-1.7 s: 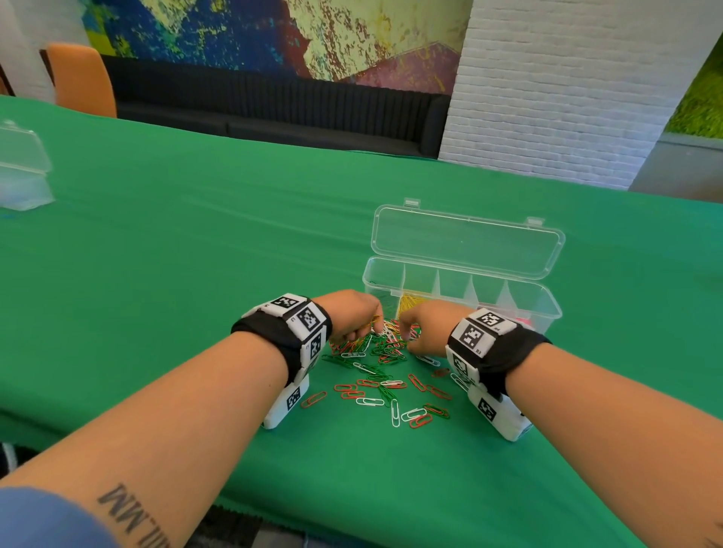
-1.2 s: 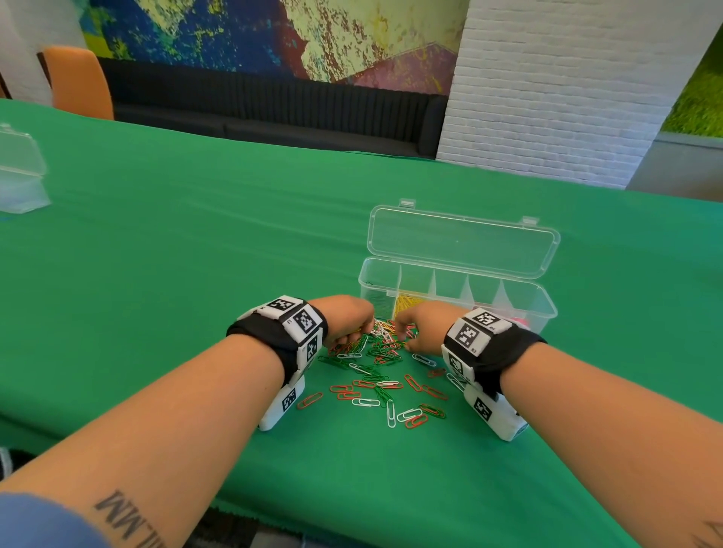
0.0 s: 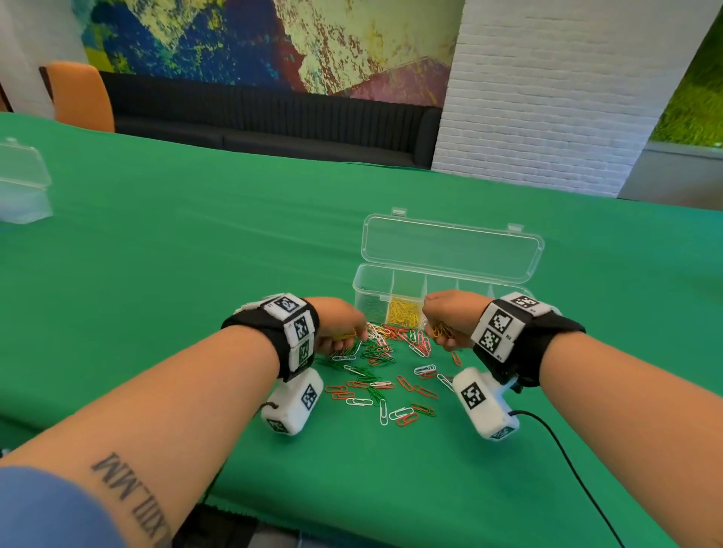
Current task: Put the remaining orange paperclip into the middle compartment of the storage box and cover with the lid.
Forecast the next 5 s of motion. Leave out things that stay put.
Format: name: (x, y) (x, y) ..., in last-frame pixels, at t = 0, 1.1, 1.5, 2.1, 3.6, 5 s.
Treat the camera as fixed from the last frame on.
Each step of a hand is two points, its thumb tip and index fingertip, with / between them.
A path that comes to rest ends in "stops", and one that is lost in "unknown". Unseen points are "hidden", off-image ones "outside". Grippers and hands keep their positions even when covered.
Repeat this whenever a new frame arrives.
bunch of yellow paperclips: (441, 331) (424, 282) hidden hidden hidden hidden
left hand: (359, 336)/(358, 343) (411, 232)/(407, 265) (412, 249)/(409, 265) (367, 414)/(369, 399) (391, 388)/(386, 379) (388, 424)/(392, 411)
right hand: (431, 319)/(428, 321) (462, 210)/(414, 264) (442, 232)/(424, 263) (443, 383)/(445, 378) (435, 363)/(430, 366) (443, 349)/(442, 354)

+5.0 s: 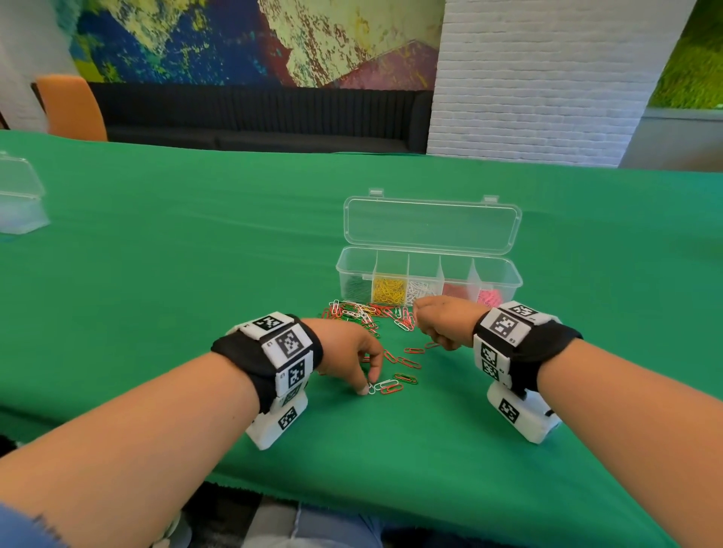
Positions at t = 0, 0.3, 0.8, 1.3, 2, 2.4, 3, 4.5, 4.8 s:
left hand: (372, 394)/(375, 381) (369, 381)/(364, 378) (364, 384)/(361, 370) (354, 371)/(355, 370) (303, 325)/(321, 324) (295, 317)/(316, 329) (328, 302)/(326, 308) (324, 307)/(332, 317) (336, 344)/(334, 336)
right hand: (424, 321)/(421, 324) (435, 324)/(410, 333) (376, 379)/(378, 376) (376, 376)/(379, 365) (393, 341)/(397, 339) (434, 315)/(410, 323) (401, 316)/(399, 319) (394, 301)/(391, 307) (398, 296)/(391, 305)

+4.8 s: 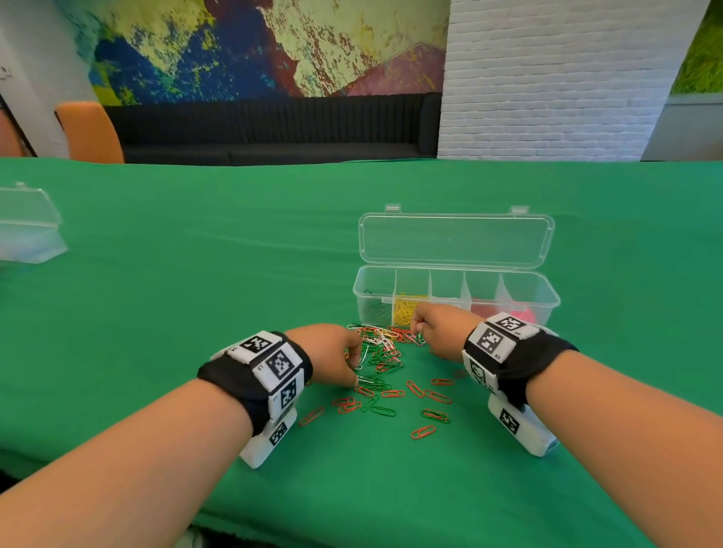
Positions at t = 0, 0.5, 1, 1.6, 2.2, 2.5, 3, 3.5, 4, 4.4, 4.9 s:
bunch of white paperclips: hidden hidden hidden hidden hidden hidden hidden hidden (450, 318) (463, 327) (477, 308)
left hand: (357, 376)/(355, 367) (356, 377)/(356, 369) (346, 368)/(345, 362) (357, 366)/(357, 361) (367, 376)/(365, 368) (363, 385)/(363, 380) (370, 388)/(366, 377) (362, 390)/(360, 383) (364, 386)/(359, 387) (362, 354)/(354, 365) (402, 286)/(409, 290)
right hand: (422, 320)/(415, 329) (421, 326)/(413, 337) (368, 368)/(360, 369) (372, 365)/(374, 369) (404, 322)/(411, 341) (405, 330)/(416, 342) (416, 324)/(420, 335) (430, 330)/(438, 330) (446, 330)/(436, 324) (479, 331)/(455, 332) (468, 295)/(459, 303)

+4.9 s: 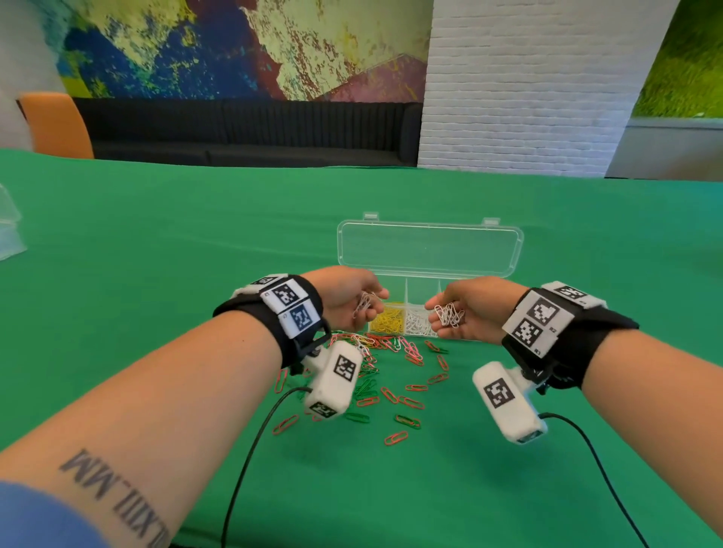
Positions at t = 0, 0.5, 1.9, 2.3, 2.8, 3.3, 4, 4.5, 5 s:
bunch of white paperclips: (363, 303) (407, 280) hidden hidden hidden hidden hidden hidden hidden
bunch of white paperclips: (448, 315) (451, 288) hidden hidden hidden hidden hidden hidden hidden
left hand: (378, 293)/(384, 297) (420, 241)/(424, 268) (425, 408)/(429, 382) (415, 395)/(415, 390) (416, 397)/(413, 390) (374, 353)/(369, 352) (374, 388)/(382, 376) (378, 401)/(376, 384) (378, 400)/(375, 393)
right hand: (441, 302)/(432, 310) (458, 237)/(442, 274) (433, 378)/(433, 369) (440, 371)/(431, 356) (452, 363)/(438, 358) (458, 346)/(459, 362) (401, 394)/(414, 394) (406, 419)/(409, 412) (419, 385)/(418, 381)

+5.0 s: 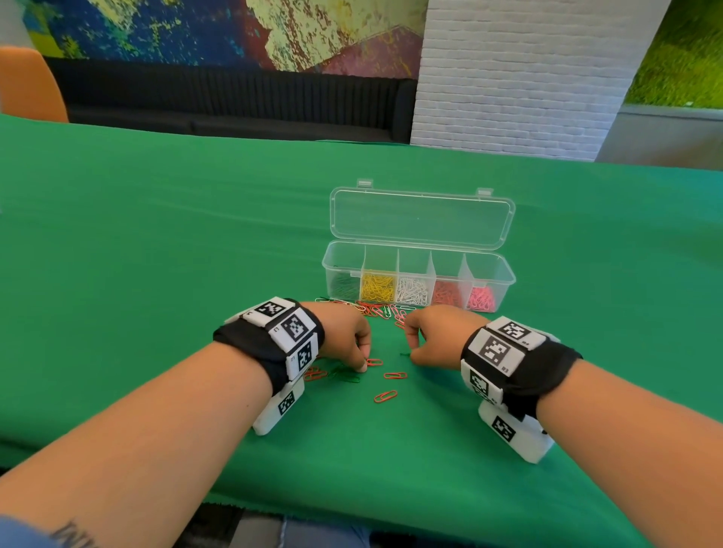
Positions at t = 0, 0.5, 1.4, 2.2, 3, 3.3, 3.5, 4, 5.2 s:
left hand: (369, 364)/(366, 357) (380, 350)/(367, 345) (326, 308)/(353, 313) (352, 320)/(366, 313) (320, 370)/(308, 358) (319, 376)/(309, 364) (318, 377)/(310, 371) (314, 370)/(316, 372) (294, 383)/(283, 375)
right hand: (409, 349)/(408, 345) (393, 376)/(398, 374) (399, 344)/(411, 352) (407, 343)/(395, 346) (370, 402)/(374, 388) (375, 394)/(383, 389) (376, 388)/(385, 386) (373, 332)/(380, 337) (322, 392)/(346, 376)

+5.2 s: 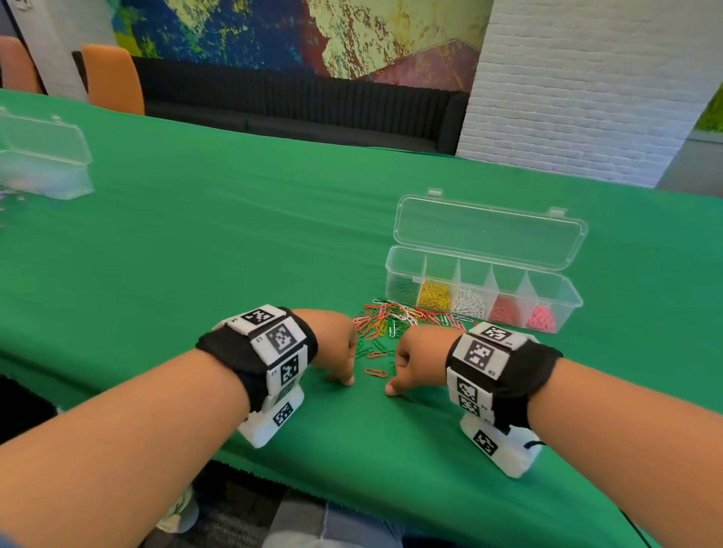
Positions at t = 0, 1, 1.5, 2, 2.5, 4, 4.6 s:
left hand: (355, 378)/(344, 369) (376, 365)/(369, 363) (374, 365)/(366, 368) (328, 330)/(333, 321) (341, 312)/(367, 321) (487, 282)/(486, 284) (406, 383)/(429, 368)
right hand: (381, 390)/(404, 378) (447, 326)/(442, 313) (381, 329)/(413, 337) (373, 354)/(376, 352) (406, 324)/(410, 333) (533, 263)/(529, 271) (467, 371)/(459, 357)

